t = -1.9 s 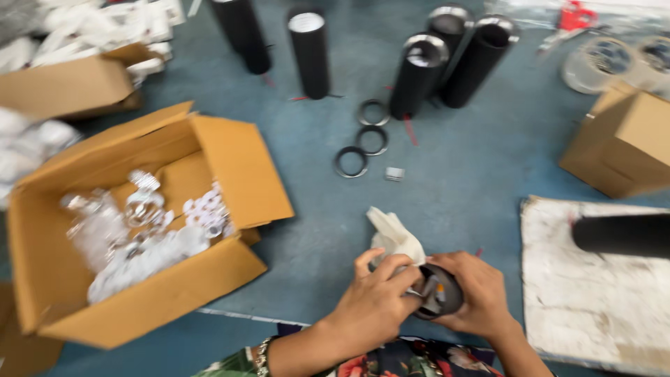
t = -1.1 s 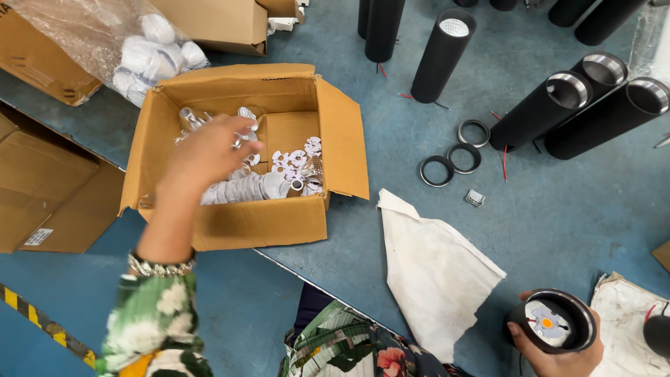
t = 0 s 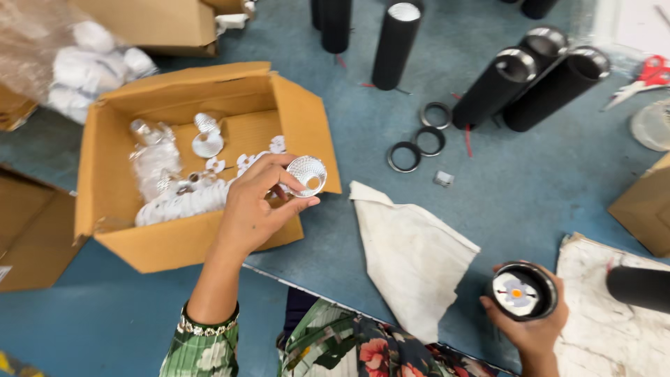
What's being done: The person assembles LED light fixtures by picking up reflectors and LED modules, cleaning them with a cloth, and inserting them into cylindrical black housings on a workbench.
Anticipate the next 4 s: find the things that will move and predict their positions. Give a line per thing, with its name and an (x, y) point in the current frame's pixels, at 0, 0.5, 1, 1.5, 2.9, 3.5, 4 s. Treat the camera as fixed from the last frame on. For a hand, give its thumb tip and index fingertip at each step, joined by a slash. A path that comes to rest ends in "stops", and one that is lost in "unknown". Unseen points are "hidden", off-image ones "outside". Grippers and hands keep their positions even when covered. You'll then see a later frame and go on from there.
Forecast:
black cylindrical lamp housing: (521, 291) (523, 279) (532, 282) (518, 316) (549, 299) stops
silver faceted reflector cup: (306, 176) (225, 144) (276, 140) stops
silver faceted reflector cup: (207, 143) (218, 137) (226, 133) (481, 249) (587, 303) (549, 304) (565, 293)
left hand: (312, 200)/(295, 185) (218, 153)/(199, 128) (227, 132)/(219, 120) (461, 282)/(470, 233) (537, 324)/(550, 305) (523, 331)/(529, 316) (514, 328)/(532, 303)
right hand: (484, 300)/(523, 267) (489, 284)/(513, 262) (495, 287)/(526, 263) (482, 317)/(531, 285) (558, 322)/(565, 323) (544, 327)/(549, 323) (530, 328)/(554, 318)

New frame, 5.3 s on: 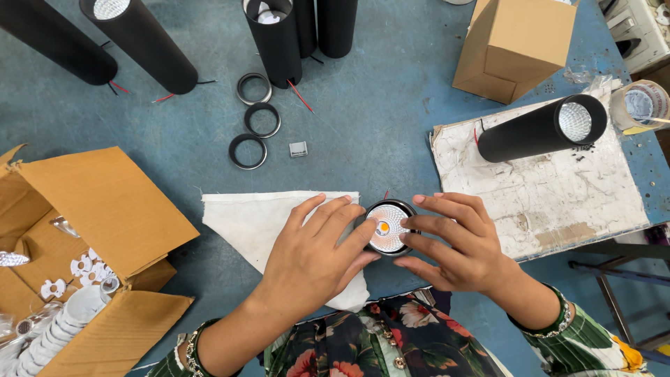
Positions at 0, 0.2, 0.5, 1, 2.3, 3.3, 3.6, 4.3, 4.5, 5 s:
left hand: (372, 260)/(374, 218) (372, 261)/(375, 220) (374, 267)/(374, 225) (379, 276)/(386, 243) (365, 263)/(374, 243) (369, 245)/(383, 225) (366, 255)/(378, 234) (361, 261)/(373, 243) stops
right hand: (395, 260)/(409, 239) (395, 259)/(409, 239) (396, 258)/(409, 236) (393, 257)/(403, 224) (397, 260)/(411, 244) (397, 256)/(413, 243) (396, 261)/(409, 241) (396, 257)/(402, 236) stops

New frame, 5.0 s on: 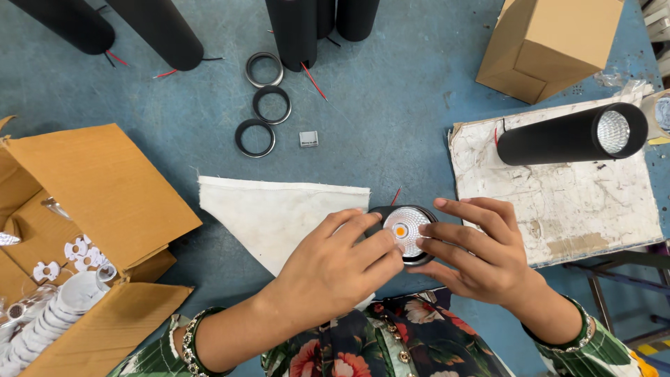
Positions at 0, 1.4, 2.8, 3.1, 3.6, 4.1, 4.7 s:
silver faceted reflector cup: (407, 231) (407, 234) (406, 232) (406, 233) (413, 234) (415, 232) (415, 220)
left hand: (381, 269)/(393, 252) (373, 266)/(388, 242) (381, 261)/(381, 247) (376, 260)/(387, 244) (412, 235)/(410, 201) (420, 213)/(406, 204) (295, 144)/(273, 108)
right hand: (411, 269)/(423, 243) (415, 266)/(420, 241) (419, 264)/(418, 252) (404, 264)/(412, 250) (402, 276)/(435, 225) (402, 263)/(423, 235) (391, 256)/(453, 200)

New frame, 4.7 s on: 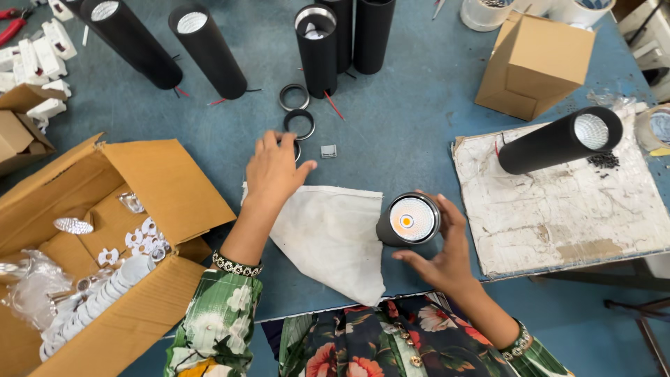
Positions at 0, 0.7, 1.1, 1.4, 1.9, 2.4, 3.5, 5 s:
black retaining ring: (287, 150) (287, 146) (426, 205) (435, 204) (433, 205) (431, 207) (428, 213) (411, 219)
left hand: (312, 163)/(295, 134) (300, 158)/(283, 128) (410, 242)/(422, 182) (410, 247)/(424, 189) (407, 250)/(421, 195) (405, 248)/(418, 199) (405, 243)/(415, 213) (417, 231)/(411, 204)
right hand: (393, 254)/(441, 198) (383, 249)/(399, 219) (388, 244)/(402, 203) (388, 244)/(403, 200) (389, 245)/(403, 205) (388, 248)/(410, 201) (388, 247)/(398, 215) (385, 254)/(419, 216)

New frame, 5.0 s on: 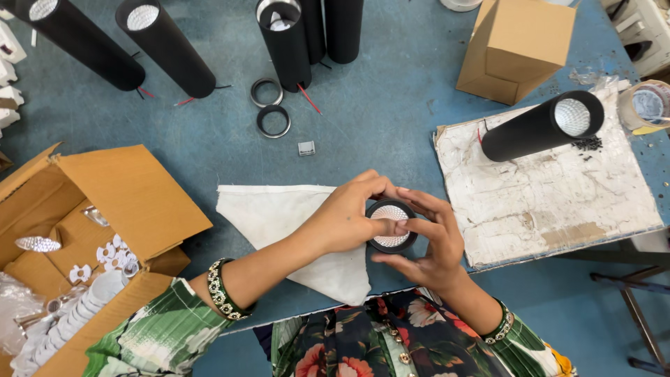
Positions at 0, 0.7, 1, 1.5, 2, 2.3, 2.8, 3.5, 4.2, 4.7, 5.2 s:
black cylindrical lamp housing: (390, 226) (391, 224) (388, 223) (388, 220) (386, 222) (386, 224) (383, 225) (383, 225) (384, 189) (385, 192) (387, 199)
silver faceted reflector cup: (390, 225) (393, 223) (391, 221) (391, 219) (388, 221) (388, 223) (384, 225) (384, 225) (389, 161) (388, 166) (389, 184)
black retaining ring: (390, 225) (393, 222) (392, 221) (393, 218) (390, 221) (389, 223) (385, 224) (386, 223) (390, 158) (389, 163) (389, 181)
left hand: (403, 231)/(396, 203) (407, 219)/(400, 203) (385, 202)/(388, 195) (396, 197)/(379, 200) (394, 199)/(377, 199) (384, 204)/(374, 201) (384, 203)/(371, 204) (379, 208)/(372, 194) (375, 160)/(376, 138) (373, 163)/(374, 142) (379, 240)/(389, 188)
right hand: (371, 257)/(403, 217) (377, 254)/(408, 217) (381, 256)/(412, 218) (385, 251)/(400, 232) (388, 253)/(407, 224) (388, 255)/(398, 241) (387, 257)/(397, 248) (390, 259)/(406, 217) (400, 179)/(412, 132) (400, 185)/(411, 138) (398, 206)/(406, 164)

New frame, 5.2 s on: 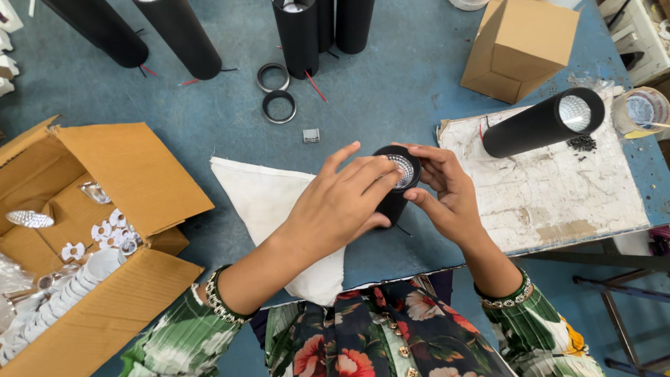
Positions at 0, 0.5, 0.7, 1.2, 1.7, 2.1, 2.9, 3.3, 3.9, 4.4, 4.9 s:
black cylindrical lamp housing: (394, 186) (396, 188) (394, 188) (390, 196) (392, 199) (395, 198) (396, 199) (406, 176) (411, 151) (437, 155) (443, 146)
silver faceted reflector cup: (398, 171) (400, 179) (398, 180) (395, 188) (395, 195) (398, 196) (399, 195) (409, 175) (417, 128) (442, 149) (447, 138)
black retaining ring: (397, 169) (400, 177) (398, 179) (397, 187) (396, 194) (399, 195) (400, 194) (411, 174) (418, 125) (445, 147) (447, 139)
left hand: (386, 226)/(400, 173) (389, 200)/(403, 185) (392, 208)/(406, 184) (386, 165)/(379, 165) (388, 175)/(377, 172) (388, 175)/(378, 174) (393, 174)/(377, 175) (399, 206)/(376, 183) (430, 157)/(397, 111) (430, 181)/(418, 146) (438, 172)/(454, 144)
right hand: (405, 193)/(414, 152) (395, 216)/(409, 156) (392, 216)/(414, 160) (391, 219)/(416, 197) (394, 227)/(415, 207) (400, 226)/(417, 206) (403, 226)/(412, 214) (439, 190)/(441, 157) (445, 128)/(436, 107) (433, 176)/(458, 107) (468, 151)/(451, 106)

